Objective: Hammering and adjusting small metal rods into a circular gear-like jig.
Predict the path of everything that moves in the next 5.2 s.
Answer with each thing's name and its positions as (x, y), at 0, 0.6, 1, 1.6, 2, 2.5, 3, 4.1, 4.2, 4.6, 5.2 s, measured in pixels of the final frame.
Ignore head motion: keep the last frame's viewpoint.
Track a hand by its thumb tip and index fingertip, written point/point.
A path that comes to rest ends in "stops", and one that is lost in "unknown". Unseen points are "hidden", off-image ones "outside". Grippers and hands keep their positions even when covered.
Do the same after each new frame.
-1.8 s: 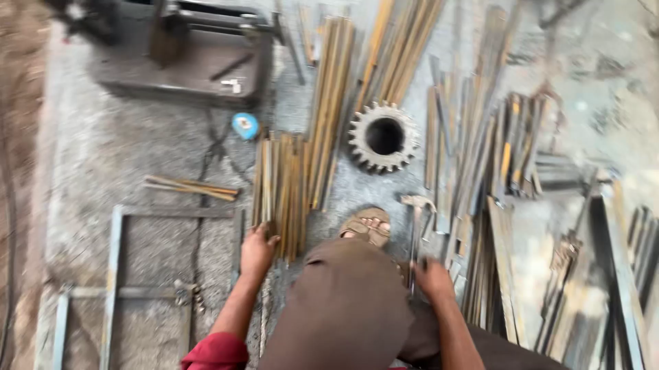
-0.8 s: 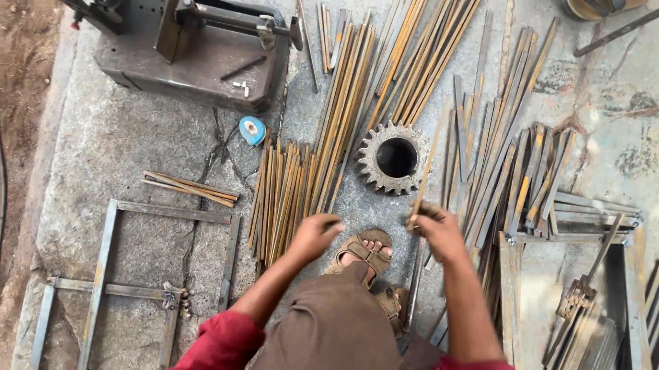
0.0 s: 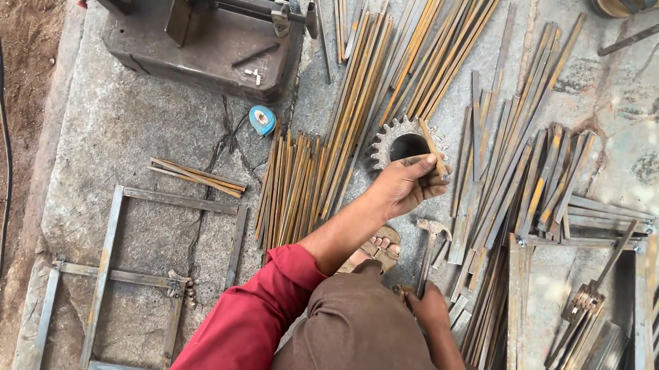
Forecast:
claw hammer: (425, 265) (458, 244) (435, 197) (499, 129) (484, 146) (446, 214) (422, 250) (425, 236) (423, 231) (418, 256) (419, 254)
short rusty metal rod: (432, 149) (405, 156) (402, 157) (402, 163) (395, 163) (391, 162) hidden (408, 130) (406, 129) (419, 153) (430, 145)
left hand: (430, 156)/(440, 160) (392, 194)/(396, 199) (382, 191)/(378, 204) (375, 202)/(367, 217) (370, 201)/(364, 211) (380, 197)/(384, 194) (403, 246)/(402, 244) (379, 173)/(375, 169) (376, 176)/(373, 168) (416, 168)/(421, 175) (427, 156)/(443, 157)
right hand: (408, 294)/(425, 289) (436, 285)/(436, 283) (430, 217)/(439, 216) (461, 175)/(484, 168) (468, 178)/(467, 181) (433, 245)/(432, 233) (437, 209)/(438, 194) (424, 251)/(430, 241) (425, 252)/(429, 239) (425, 268)/(433, 259) (417, 281)/(432, 272)

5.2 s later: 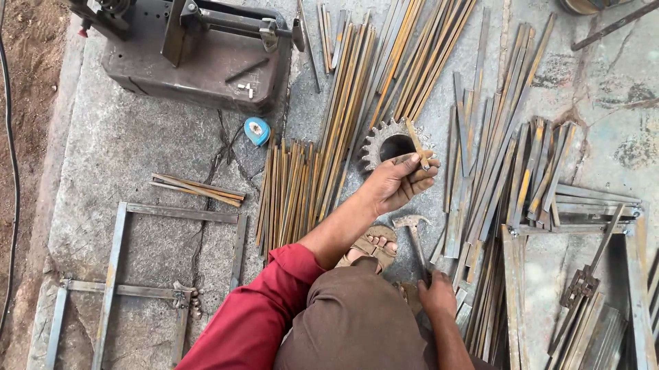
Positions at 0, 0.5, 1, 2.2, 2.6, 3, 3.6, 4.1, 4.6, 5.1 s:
claw hammer: (419, 254) (426, 256) (403, 187) (410, 265) stops
short rusty metal rod: (417, 144) (394, 158) (371, 177) hidden hidden hidden hidden hidden hidden hidden
short rusty metal rod: hidden hidden hidden (440, 162) (436, 169) (396, 166) (416, 157) (417, 156) (415, 157) (388, 163)
left hand: (414, 154)/(430, 154) (384, 194)/(386, 202) (361, 197)/(360, 212) (280, 246)/(271, 236) (308, 224)/(302, 218) (391, 210)/(394, 210) (415, 167)/(431, 171) (415, 166)/(432, 165) (415, 170)/(431, 162) (371, 207)/(375, 210)
right hand: (420, 281)/(435, 272) (418, 291)/(416, 289) (402, 217)/(409, 218) (431, 210)/(444, 203) (427, 210)/(426, 202) (392, 223)/(391, 208) (416, 289)/(425, 282) (405, 292)/(420, 278) (404, 291)/(419, 278) (403, 291)/(403, 288)

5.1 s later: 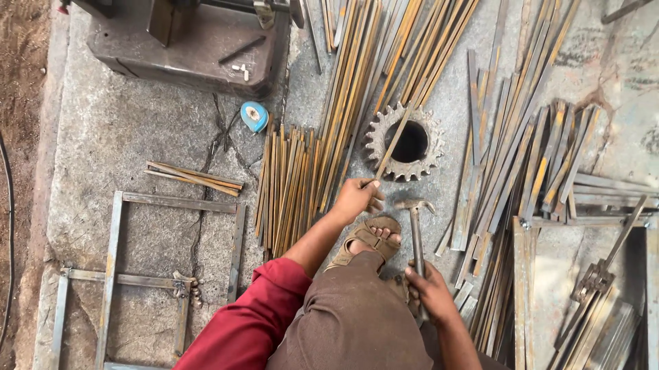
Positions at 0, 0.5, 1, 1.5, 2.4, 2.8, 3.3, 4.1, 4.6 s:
claw hammer: (417, 245) (491, 200) (492, 198) (456, 178) (639, 90) (472, 185) (435, 261) stops
short rusty metal rod: (397, 136) (407, 127) (411, 131) (417, 132) (398, 155) (395, 158) (425, 208) (411, 148) (434, 125)
left hand: (377, 183)/(381, 187) (393, 157)/(368, 161) (383, 171)/(369, 169) (376, 174)/(373, 176) (357, 203)/(351, 203) (362, 207)/(353, 207) (426, 253)/(422, 249) (403, 169)/(411, 168) (431, 134)/(447, 136)
right hand: (407, 271)/(407, 268) (445, 220)/(452, 214) (458, 240)/(466, 241) (436, 207)/(460, 202) (544, 159)/(585, 137) (462, 226)/(477, 204) (432, 235)/(425, 224) (415, 266)/(420, 250) (416, 278)/(428, 268)

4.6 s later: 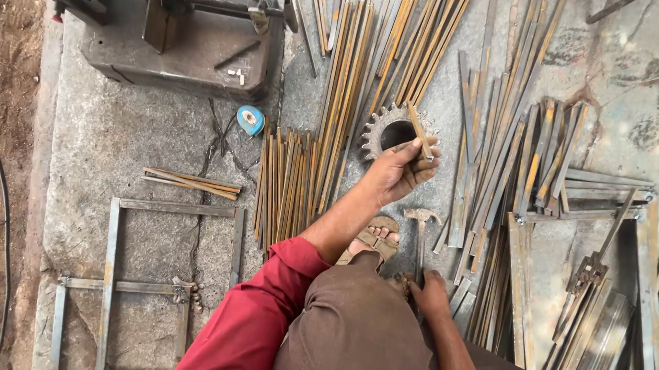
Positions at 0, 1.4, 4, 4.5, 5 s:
claw hammer: (420, 254) (389, 225) (451, 208) stops
short rusty metal rod: (419, 131) (325, 141) hidden hidden hidden
left hand: (416, 140)/(432, 141) (312, 182)/(305, 186) outside (614, 296)/outside (434, 183)/(439, 150)
right hand: (412, 283)/(423, 272) (384, 242)/(392, 234) outside unknown

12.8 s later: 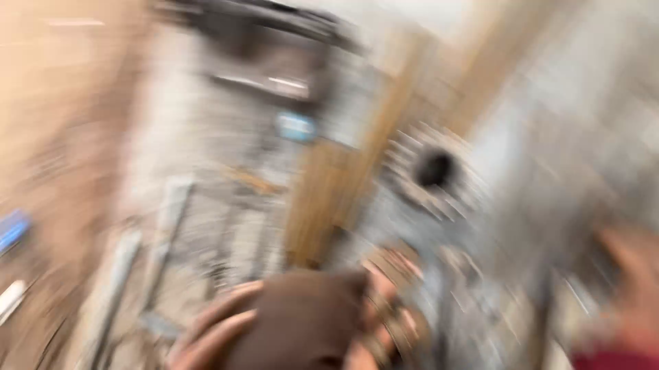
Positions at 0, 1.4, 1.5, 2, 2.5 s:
bundle of short flat metal bars: hidden (602, 295) (599, 301) (586, 312) (579, 352)
left hand: (258, 361)/(264, 309) outside/(306, 296) outside/(300, 302) (260, 349)/(271, 306) (385, 266)/(382, 255)
right hand: (500, 152)/(524, 148) (557, 289)/(587, 307) (573, 292)/(580, 304) (577, 328)/(589, 343) (442, 275)/(443, 270)

